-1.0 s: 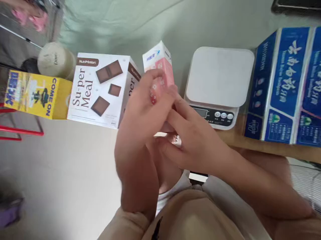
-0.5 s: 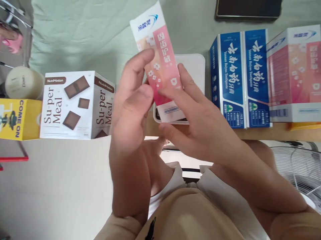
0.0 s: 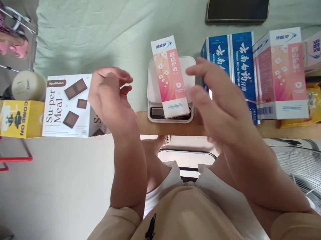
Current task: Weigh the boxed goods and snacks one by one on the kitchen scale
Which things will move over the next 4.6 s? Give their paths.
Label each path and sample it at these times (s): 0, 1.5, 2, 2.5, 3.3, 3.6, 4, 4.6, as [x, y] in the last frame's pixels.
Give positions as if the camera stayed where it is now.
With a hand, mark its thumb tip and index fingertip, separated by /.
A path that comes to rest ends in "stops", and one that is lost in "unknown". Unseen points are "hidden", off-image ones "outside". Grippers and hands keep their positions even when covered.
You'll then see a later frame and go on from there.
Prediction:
pink toothpaste box: [170, 77] [217, 30] outside [285, 62] [259, 64] [259, 65] [271, 63] [274, 64]
left hand: [114, 71]/[123, 80] [198, 71]/[216, 43] outside [320, 127]/outside [284, 112]/[283, 72] [286, 111]/[284, 75] [286, 113]/[283, 80] [280, 113]/[280, 86]
right hand: [187, 91]/[179, 76] [229, 82]/[215, 75] unknown

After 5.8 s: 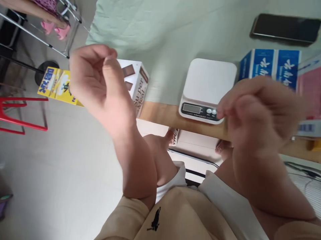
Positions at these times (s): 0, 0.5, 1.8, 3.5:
white Super Meal box: [131, 83] [118, 88] [107, 85] [229, 59]

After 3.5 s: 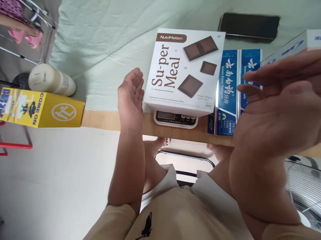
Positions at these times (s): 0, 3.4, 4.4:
left hand: [125, 72]/[139, 71] [92, 79]/[100, 84] outside
right hand: [256, 94]/[254, 56] [183, 156]/[187, 150] [41, 135]/[27, 108]

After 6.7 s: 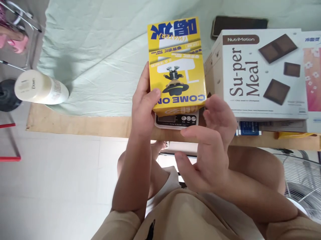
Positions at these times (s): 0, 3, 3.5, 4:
yellow COME ON box: [176, 65] [313, 45] stops

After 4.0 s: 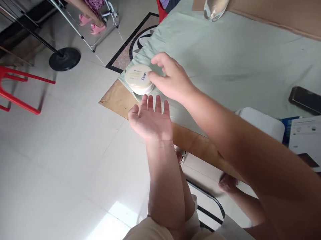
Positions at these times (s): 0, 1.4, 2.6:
cream Dove bottle: [139, 79] [286, 129] [271, 129]
left hand: [135, 103]/[145, 94] [279, 122]/[282, 122] [278, 122]/[287, 127]
right hand: [151, 79]/[149, 67] [251, 152]/[284, 129] [313, 227]/outside

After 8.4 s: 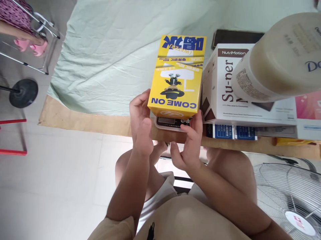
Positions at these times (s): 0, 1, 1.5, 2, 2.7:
yellow COME ON box: [178, 75] [177, 75] [143, 76] [120, 100] [118, 99]
left hand: [145, 119]/[151, 98] [156, 113]/[165, 102] unknown
right hand: [174, 142]/[179, 125] [169, 137]/[174, 117] [153, 149]/[154, 126] [131, 159]/[120, 137] [134, 149]/[128, 125]

